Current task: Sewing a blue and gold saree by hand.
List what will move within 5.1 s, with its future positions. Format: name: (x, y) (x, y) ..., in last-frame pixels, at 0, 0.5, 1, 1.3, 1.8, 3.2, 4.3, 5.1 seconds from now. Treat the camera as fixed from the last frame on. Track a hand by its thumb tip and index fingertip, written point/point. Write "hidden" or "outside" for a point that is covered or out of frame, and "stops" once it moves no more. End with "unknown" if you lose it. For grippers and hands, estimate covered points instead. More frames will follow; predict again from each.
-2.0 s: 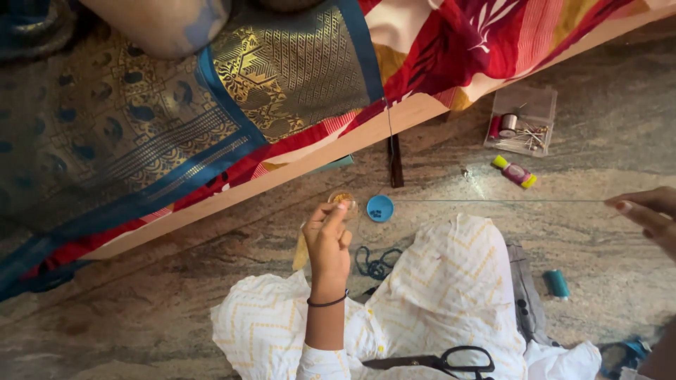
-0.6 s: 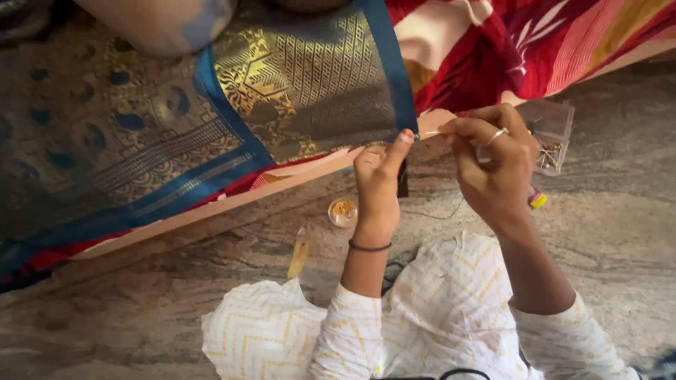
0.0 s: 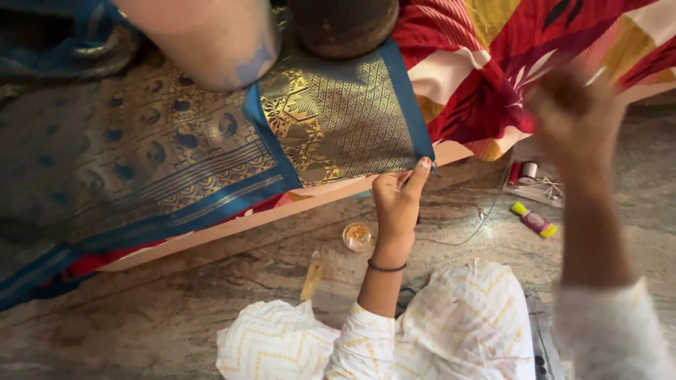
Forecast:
blue and gold saree: (222, 148) (216, 144) (224, 143) (223, 142) (207, 129) (221, 169) (219, 163) (233, 167)
needle with blue thread: (530, 97) hidden hidden hidden hidden (459, 286) (415, 143) (420, 143)
left hand: (425, 161)/(430, 169) (422, 165)/(426, 164) (421, 172)/(421, 177) (401, 160)/(403, 160) (397, 141)/(403, 147) (396, 135)/(402, 138) (397, 145)/(401, 149) (400, 142)/(401, 149)

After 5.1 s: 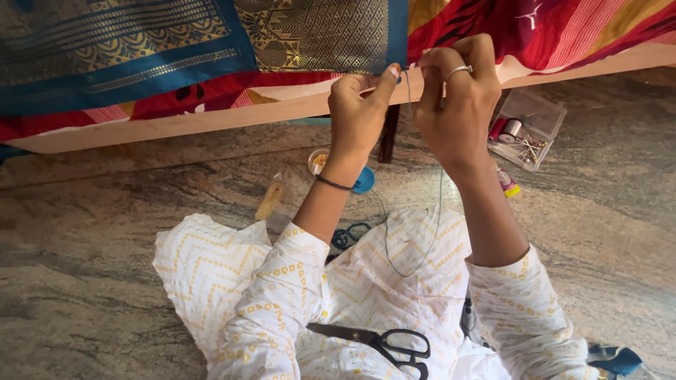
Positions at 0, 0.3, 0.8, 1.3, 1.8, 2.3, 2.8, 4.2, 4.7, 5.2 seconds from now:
needle with blue thread: (415, 66) (411, 67) (410, 66) (412, 64) (407, 66) (402, 64) (413, 64) (405, 66) (412, 70) (419, 103)
right hand: (433, 63)/(427, 64) (428, 74)/(421, 62) (429, 67)/(423, 63) (422, 65)/(424, 58) (414, 67)/(416, 61) (407, 65)/(409, 59) (434, 59)/(431, 57) (423, 63)/(416, 58) (423, 64)/(425, 52) (384, 159)/(378, 149)

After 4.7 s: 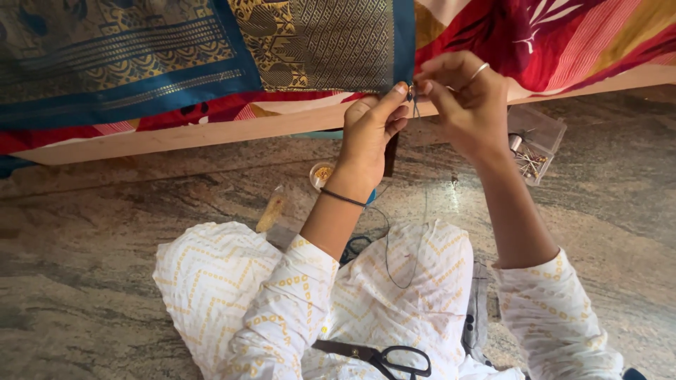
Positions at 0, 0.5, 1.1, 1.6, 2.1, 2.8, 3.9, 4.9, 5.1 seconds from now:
needle with blue thread: (415, 87) (422, 119) (422, 128) (401, 108) (405, 108) (415, 105) (402, 112) (411, 105) (415, 104)
left hand: (400, 89)/(403, 98) (403, 88)/(408, 97) (400, 88)/(396, 105) (393, 83)/(395, 98) (391, 83)/(392, 97) stops
right hand: (426, 81)/(428, 69) (388, 172)/(382, 163) (421, 142)/(437, 124) (402, 113)/(426, 108) (405, 108)/(428, 105) (416, 108)/(435, 101) (400, 116)/(420, 106) (413, 108)/(433, 100) (418, 107)/(438, 100)

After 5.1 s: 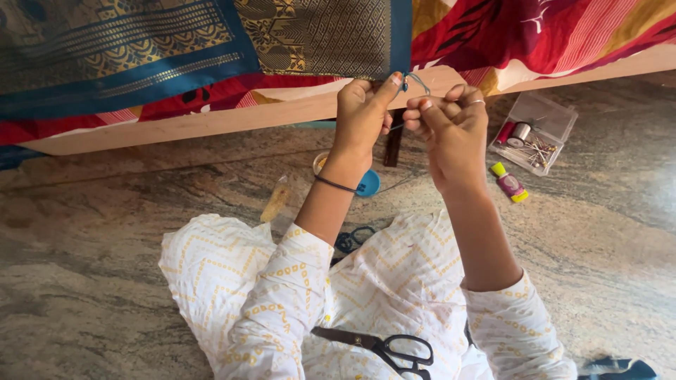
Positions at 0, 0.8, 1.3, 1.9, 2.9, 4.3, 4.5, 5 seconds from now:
blue and gold saree: (205, 45) (205, 48) (202, 53) (210, 53) stops
needle with blue thread: (426, 98) (479, 159) (482, 226) (516, 280) (538, 299) (448, 129) (422, 114) (434, 117)
left hand: (397, 74)/(397, 90) (395, 67)/(404, 69) (400, 67)/(407, 64) (397, 65)/(402, 64) (403, 67)/(412, 69) (403, 70)/(409, 70) (403, 72)/(407, 73) (403, 71)/(400, 85)
right hand: (429, 100)/(450, 93) (484, 156)/(485, 158) (490, 235)/(485, 231) (533, 278)/(539, 283) (540, 292)/(553, 300) (452, 139)/(458, 119) (422, 124)/(425, 102) (451, 131)/(438, 110)

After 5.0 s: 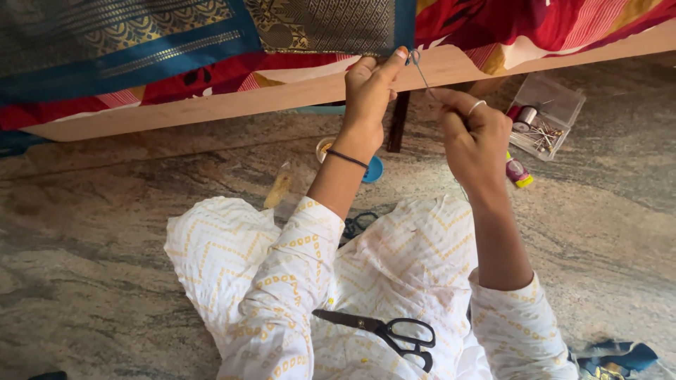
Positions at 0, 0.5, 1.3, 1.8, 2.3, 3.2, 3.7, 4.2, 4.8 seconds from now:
blue and gold saree: (205, 35) (207, 38) (208, 40) (203, 41) (203, 44) (198, 42) (197, 41) (191, 29) (195, 33)
needle with blue thread: (433, 97) (433, 119) (465, 127) (463, 124) (448, 142) (485, 85) (486, 59) (482, 53) (479, 46)
left hand: (402, 50)/(399, 66) (401, 49)/(401, 60) (398, 47)/(404, 57) (399, 50)/(408, 56) (407, 55)/(412, 53) (399, 51)/(407, 49) (403, 50)/(406, 50) (395, 52)/(402, 50) (401, 51)/(410, 52)
right hand: (450, 111)/(437, 89) (456, 131)/(442, 117) (473, 135)/(471, 132) (471, 135)/(468, 131) (454, 146)/(451, 145) (494, 94)/(493, 100) (493, 62)/(501, 74) unknown

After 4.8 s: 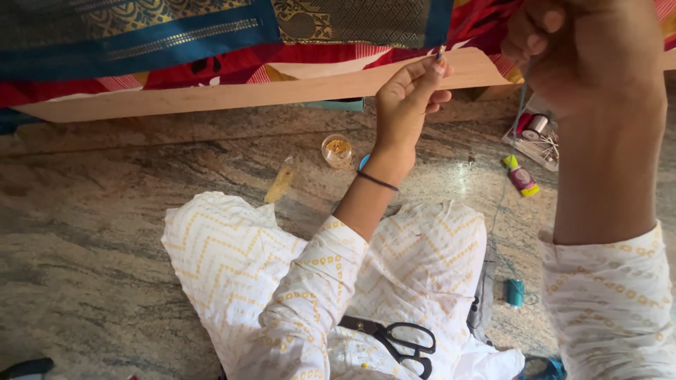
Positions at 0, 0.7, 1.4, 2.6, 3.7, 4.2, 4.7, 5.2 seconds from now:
needle with blue thread: (525, 69) (529, 70) (523, 61) (489, 176) (501, 195) (478, 200) (528, 220) (478, 209)
left hand: (437, 64)/(443, 65) (428, 65)/(433, 61) (439, 56)/(446, 54) (459, 116)/(463, 116) (445, 166)/(447, 166) (480, 206)/(464, 204) (379, 142)/(371, 145) (444, 188)/(441, 191)
right hand: outside/(572, 22) outside/(576, 12) (542, 9)/(545, 18) (495, 189)/(484, 188) (511, 206)/(503, 203) (482, 207)/(474, 205) (532, 223)/(529, 219) (491, 216)/(485, 212)

